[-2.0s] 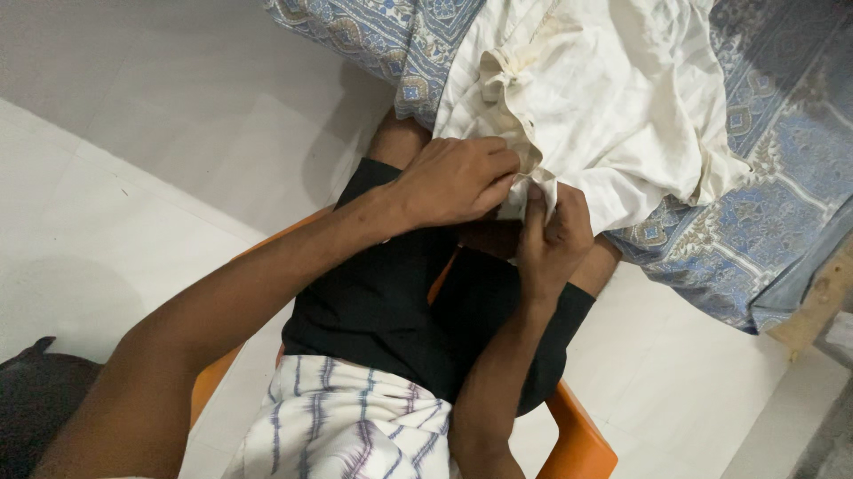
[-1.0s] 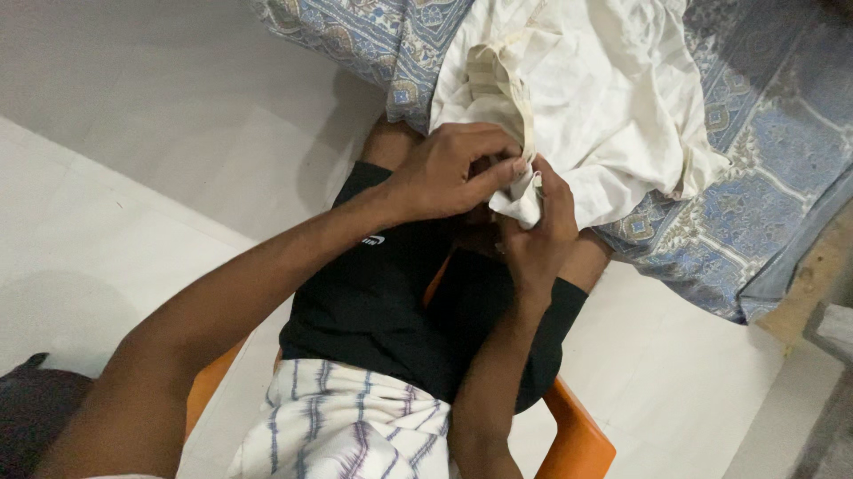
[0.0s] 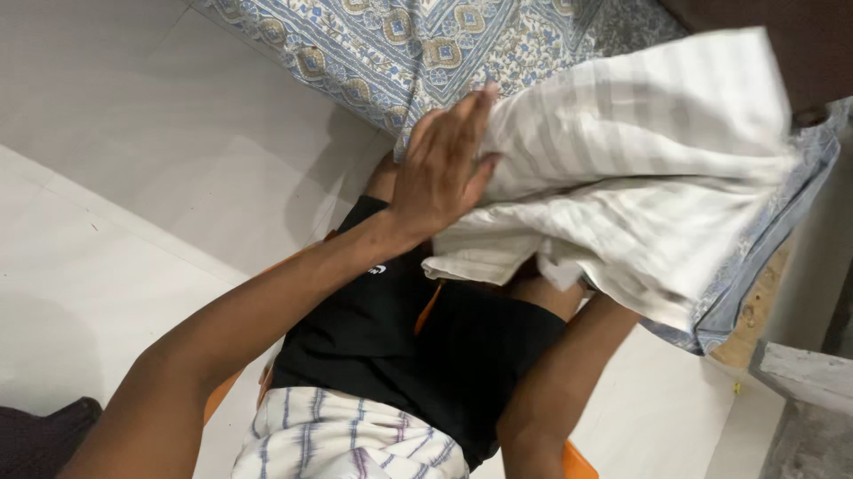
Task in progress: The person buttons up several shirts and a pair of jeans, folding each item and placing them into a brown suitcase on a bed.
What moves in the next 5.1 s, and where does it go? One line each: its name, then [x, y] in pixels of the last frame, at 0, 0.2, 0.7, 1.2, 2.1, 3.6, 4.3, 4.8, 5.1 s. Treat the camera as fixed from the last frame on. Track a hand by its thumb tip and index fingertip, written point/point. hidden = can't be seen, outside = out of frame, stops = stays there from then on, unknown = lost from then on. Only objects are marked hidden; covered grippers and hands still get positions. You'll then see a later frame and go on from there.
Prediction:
white striped shirt: [620, 173] [560, 196] [566, 192] [555, 182] [555, 176] [556, 179] [547, 174] [542, 178] [541, 179]
left hand: [509, 155]/[485, 89] [491, 162]/[495, 103] [481, 180]/[475, 166] [468, 101]/[468, 83] [498, 185]/[494, 178] [496, 146]/[489, 144] [514, 207]/[528, 181] [526, 204]/[521, 193] [525, 198]/[515, 193]
right hand: [669, 199]/[664, 194] [655, 218]/[640, 219] [539, 230]/[566, 209] [565, 257]/[563, 244] [498, 201]/[518, 186] [506, 215]/[512, 204] [536, 203]/[544, 194] [535, 203]/[540, 196] [529, 203]/[541, 195]

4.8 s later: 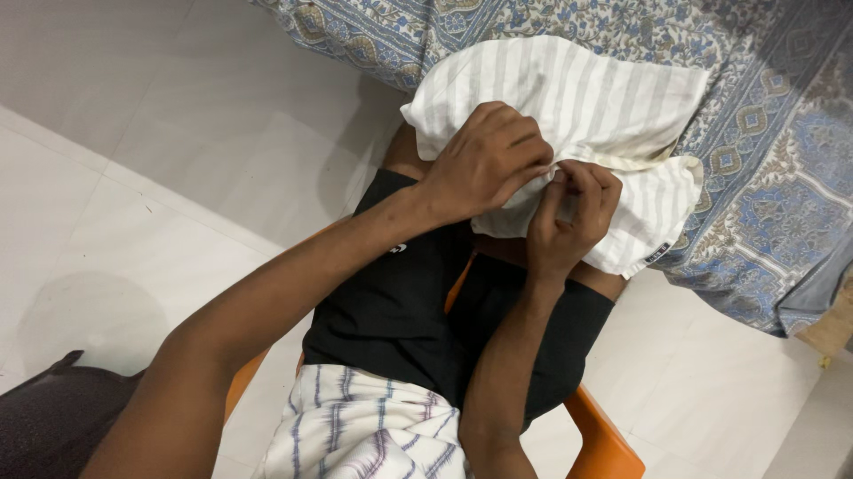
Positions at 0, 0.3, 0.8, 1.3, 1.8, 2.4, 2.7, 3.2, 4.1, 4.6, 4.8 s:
white striped shirt: [566, 140] [566, 141] [572, 146] [565, 142] [559, 127] [554, 134] [554, 134] [551, 139] stops
left hand: [548, 172]/[541, 159] [546, 165]/[535, 159] [533, 143]/[526, 133] [533, 149]/[524, 144] [548, 177]/[560, 142] [544, 161]/[539, 157] [541, 159]/[538, 148] [539, 162]/[537, 156] [540, 157]/[539, 150] [533, 142]/[532, 139] [537, 156]/[535, 149]
right hand: [559, 170]/[565, 162] [553, 170]/[566, 160] [539, 187]/[544, 175] [583, 169]/[598, 161] [558, 176]/[568, 170] [548, 169]/[563, 164] [541, 173]/[552, 167] stops

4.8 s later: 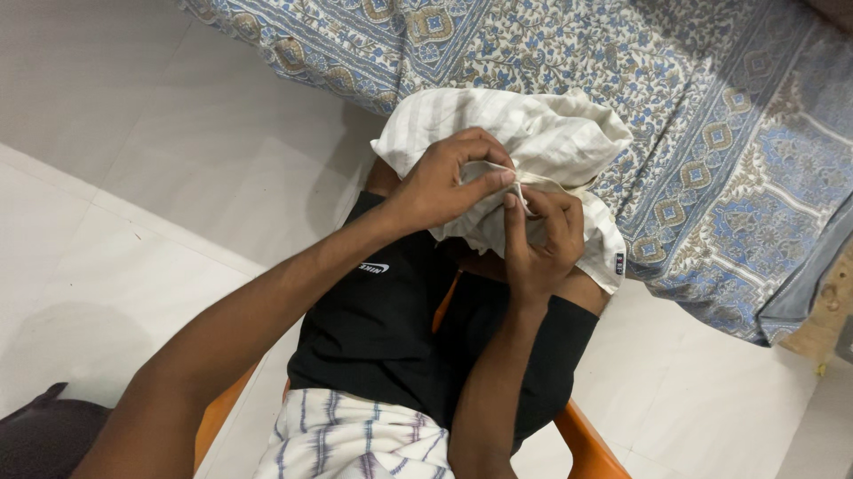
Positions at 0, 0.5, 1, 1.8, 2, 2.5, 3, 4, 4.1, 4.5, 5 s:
white striped shirt: [520, 165] [518, 163] [519, 160] [492, 151] [505, 148] [622, 98] [584, 87] [593, 100] stops
left hand: [509, 179]/[508, 172] [505, 177]/[505, 177] [512, 178]/[506, 180] [422, 73]/[439, 64] [456, 109]/[473, 65] [479, 132]/[482, 68] [486, 165]/[493, 126] [494, 169]/[492, 153] [496, 170]/[494, 155] [498, 168]/[499, 156] [497, 175]/[499, 161]
right hand: [508, 195]/[521, 189] [500, 196]/[514, 190] [502, 194]/[516, 192] [521, 223]/[577, 185] [518, 202]/[550, 180] [776, 70]/[775, 71] [584, 127]/[603, 108] [506, 176]/[518, 161] [498, 179]/[517, 160] [512, 169]/[520, 160] [503, 175]/[512, 165]

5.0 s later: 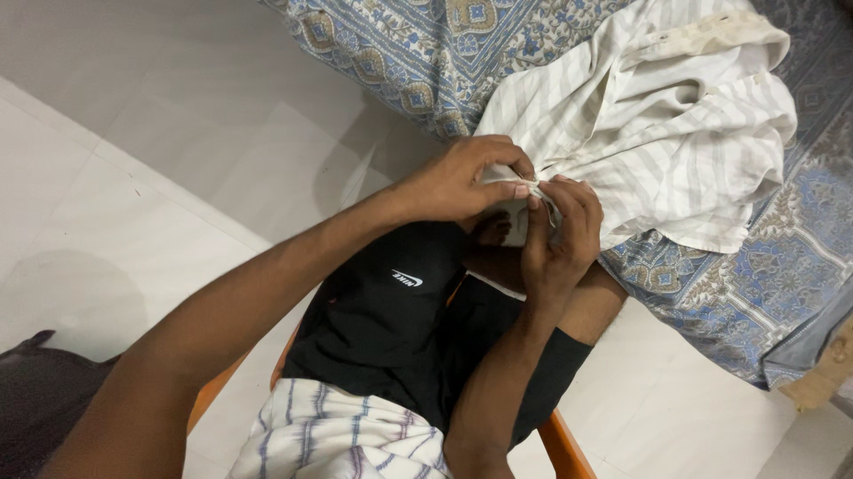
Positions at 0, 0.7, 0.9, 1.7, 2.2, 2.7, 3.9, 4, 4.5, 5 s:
white striped shirt: [642, 130] [635, 129] [632, 127] [641, 130] [579, 92] [569, 88] [560, 157] [564, 163] [597, 217] [567, 263]
left hand: [526, 196]/[529, 180] [517, 162]/[513, 151] [504, 126]/[500, 112] [498, 126]/[502, 100] [468, 78]/[432, 13] [494, 177]/[509, 165] [526, 325]/[543, 326] [536, 318]/[560, 314] [521, 269]/[584, 149] [535, 203]/[554, 154]
right hand: [533, 197]/[544, 188] [533, 203]/[546, 197] [534, 195]/[554, 185] [599, 208]/[614, 190] [581, 197]/[612, 179] [634, 189]/[650, 180] [521, 211]/[614, 171] [537, 222]/[631, 192] [554, 243]/[626, 212] [552, 233]/[615, 197]

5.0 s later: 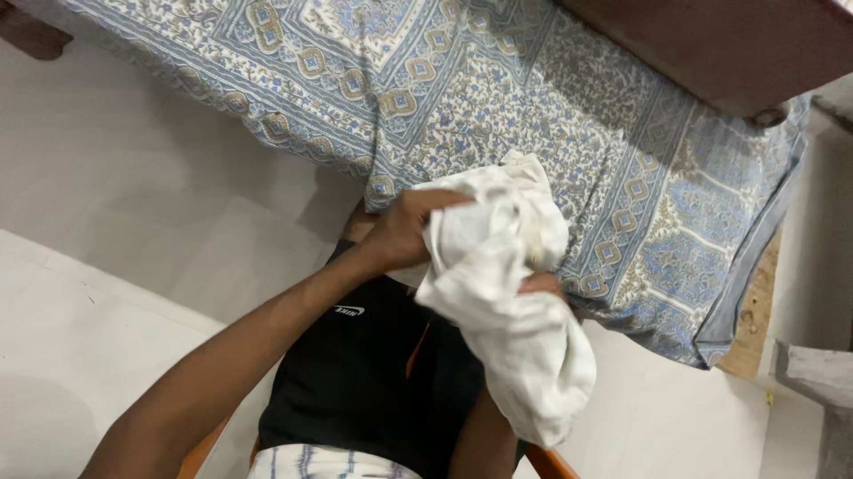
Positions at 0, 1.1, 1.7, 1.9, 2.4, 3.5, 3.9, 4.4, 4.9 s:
white striped shirt: [507, 286] [520, 253] [452, 169] [437, 160] [490, 215] [473, 193] [476, 192] [477, 180] [506, 216]
left hand: [471, 240]/[477, 200] [486, 254]/[471, 186] [431, 175]/[428, 142] [420, 172]/[428, 146] [471, 238]/[464, 241] [471, 259]/[465, 170] [469, 246]/[445, 161] [458, 238]/[441, 156] [409, 177]/[412, 138]
right hand: [489, 263]/[533, 228] [496, 283]/[528, 254] [521, 250]/[510, 228] [493, 266]/[490, 224] [530, 270]/[521, 241] [472, 259]/[477, 230] [475, 256]/[474, 236] [496, 244]/[515, 219] [569, 251]/[565, 234]

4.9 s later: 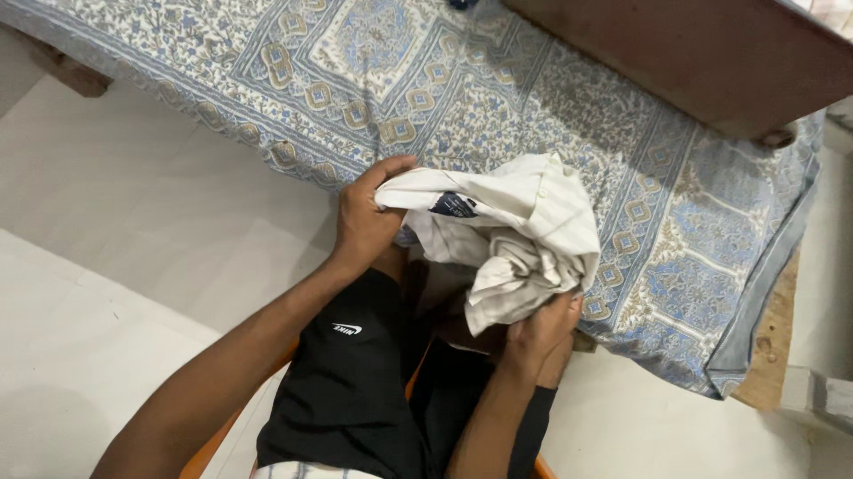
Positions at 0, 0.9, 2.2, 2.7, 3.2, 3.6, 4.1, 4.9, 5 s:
white striped shirt: [507, 233] [474, 248] [435, 228] [531, 263] [441, 175] outside outside stops
left hand: [410, 195]/[413, 158] [428, 206]/[433, 182] [394, 208]/[434, 201] [467, 323]/[485, 275] [427, 206]/[435, 184] outside outside outside outside
right hand: [573, 269]/[568, 251] [553, 282]/[537, 264] [417, 277]/[446, 244] [561, 290]/[557, 258] [492, 283]/[509, 250] [463, 281]/[464, 248] [490, 246]/[501, 227] [500, 229]/[498, 218] [501, 229]/[498, 217]

